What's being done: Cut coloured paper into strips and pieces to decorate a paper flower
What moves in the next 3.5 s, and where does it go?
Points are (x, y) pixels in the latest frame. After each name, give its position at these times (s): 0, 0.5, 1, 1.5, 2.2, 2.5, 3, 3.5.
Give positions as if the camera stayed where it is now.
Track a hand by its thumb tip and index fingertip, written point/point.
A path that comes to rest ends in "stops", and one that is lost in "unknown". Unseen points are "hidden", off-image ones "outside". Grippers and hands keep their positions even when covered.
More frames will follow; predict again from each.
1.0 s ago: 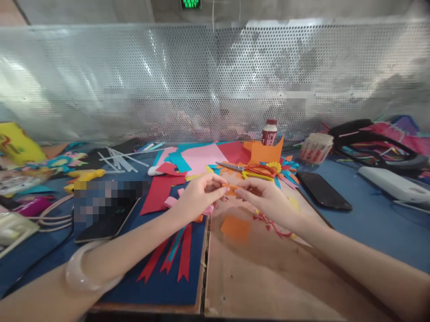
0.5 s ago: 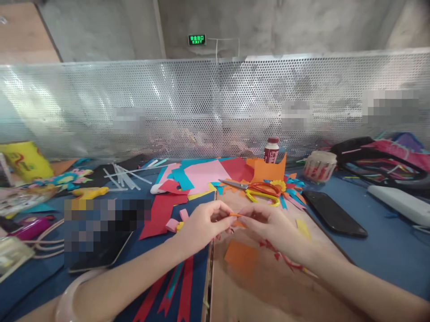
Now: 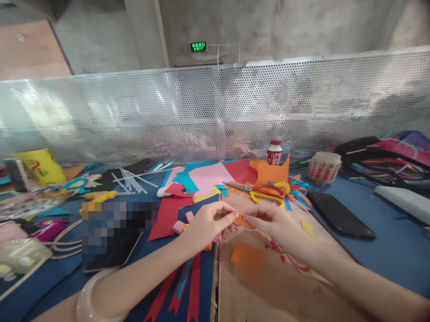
small folded orange paper piece: (241, 221) (240, 220) (238, 220) (239, 224) (241, 227) (242, 230) (243, 228) (239, 222)
left hand: (238, 214)/(237, 218) (238, 216)/(237, 216) (238, 222)/(236, 213) (230, 227)/(240, 209) (233, 223)/(234, 201) (232, 225)/(233, 205) (233, 221)/(234, 212) (240, 226)/(237, 211)
right hand: (245, 216)/(240, 221) (244, 217)/(239, 222) (241, 220)/(238, 227) (241, 221)/(241, 228) (250, 226)/(247, 232) (253, 230)/(250, 235) (242, 234)/(238, 223) (242, 224)/(240, 220)

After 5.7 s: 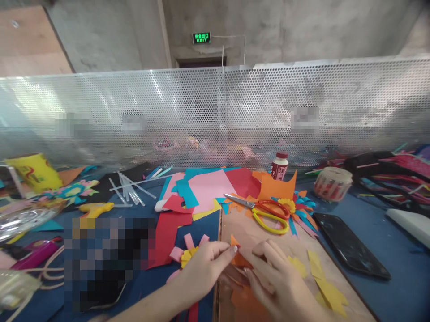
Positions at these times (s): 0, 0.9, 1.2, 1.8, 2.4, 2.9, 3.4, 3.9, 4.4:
small folded orange paper piece: (237, 252) (238, 257) (236, 273) (246, 264) (239, 254) (243, 261) stops
left hand: (236, 249)/(237, 265) (239, 254)/(237, 268) (240, 255)/(233, 267) (241, 261)/(243, 260) (243, 254)/(239, 259) (243, 255)/(241, 263) (240, 251)/(238, 260) stops
right hand: (252, 268)/(240, 258) (243, 266)/(253, 279) (241, 269)/(251, 290) (252, 278)/(263, 292) (251, 259)/(248, 245) (256, 269)/(246, 260) (251, 263)/(244, 259) (246, 264)/(244, 261) (245, 275)/(240, 264)

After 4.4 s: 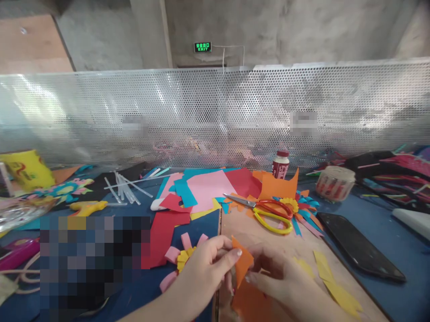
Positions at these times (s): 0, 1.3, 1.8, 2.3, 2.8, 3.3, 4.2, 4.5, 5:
small folded orange paper piece: (243, 261) (243, 270) (246, 265) (245, 255) (247, 255) (248, 252) (251, 248) stops
left hand: (242, 250)/(240, 260) (248, 259)/(250, 266) (246, 272)/(255, 256) (244, 265)/(246, 265) (243, 263)/(247, 261) (246, 265)/(246, 260) (243, 257)/(242, 253) (244, 259)/(245, 263) (242, 264)/(245, 264)
right hand: (247, 276)/(242, 264) (259, 272)/(249, 275) (253, 273)/(251, 276) (249, 262)/(251, 269) (249, 257)/(251, 264) (249, 250)/(250, 246) (257, 243)/(252, 238) (257, 241)/(254, 249) (256, 240)/(255, 248)

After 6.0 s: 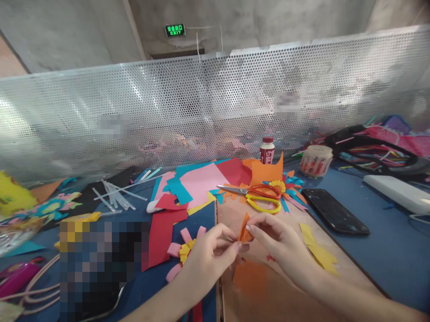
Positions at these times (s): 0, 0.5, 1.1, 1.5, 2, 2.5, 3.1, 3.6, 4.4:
left hand: (240, 243)/(236, 244) (240, 238)/(239, 249) (239, 239)/(238, 239) (240, 243)/(237, 242) (240, 242)/(235, 240) (238, 243)/(238, 236) (239, 248)/(248, 249) (242, 249)/(248, 250) (245, 254)/(247, 252)
right hand: (249, 225)/(248, 231) (249, 226)/(248, 232) (249, 227)/(247, 231) (249, 226)/(247, 230) (248, 230)/(247, 233) (250, 228)/(248, 230) (249, 225)/(247, 218) (247, 226)/(246, 221) (246, 228)/(245, 224)

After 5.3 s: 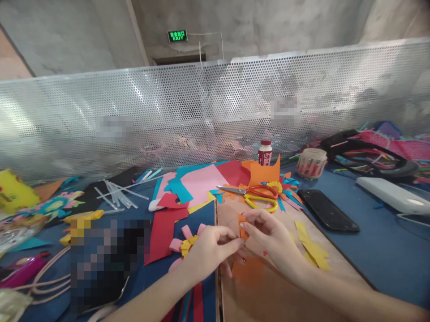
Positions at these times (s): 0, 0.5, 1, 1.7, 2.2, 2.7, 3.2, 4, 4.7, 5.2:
small folded orange paper piece: (243, 228) (243, 228) (243, 230) (244, 229) (243, 226) (242, 226) (243, 226) (244, 229) (239, 231) (239, 237)
left hand: (245, 239)/(245, 250) (243, 242)/(243, 251) (243, 241)/(245, 250) (244, 246)/(246, 255) (250, 243)/(255, 247) (251, 243)/(257, 245) (247, 240)/(253, 245) (248, 240)/(251, 246) (242, 234)/(239, 244) (238, 239)/(235, 249)
right hand: (244, 222)/(244, 220) (244, 221)/(245, 218) (245, 223)/(245, 220) (246, 221)/(246, 217) (243, 224)/(245, 221) (242, 223)/(245, 221) (239, 232)/(241, 240) (243, 227)/(248, 242) (245, 228)/(246, 234) (246, 239)/(248, 228)

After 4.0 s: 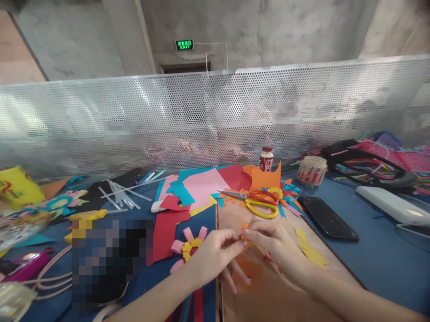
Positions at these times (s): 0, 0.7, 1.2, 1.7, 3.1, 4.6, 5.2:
small folded orange paper piece: (245, 233) (240, 234) (240, 239) (238, 238) (241, 232) (239, 234) (241, 238)
left hand: (249, 243)/(252, 250) (243, 237)/(240, 246) (239, 242)/(236, 251) (237, 229)/(239, 240) (232, 226)/(238, 220) (227, 226)/(229, 225) (234, 227)/(237, 231)
right hand: (244, 230)/(249, 246) (246, 231)/(247, 237) (247, 242)/(249, 231) (247, 237)/(243, 237) (245, 226)/(240, 234) (244, 232)/(243, 241) (243, 234)/(240, 242)

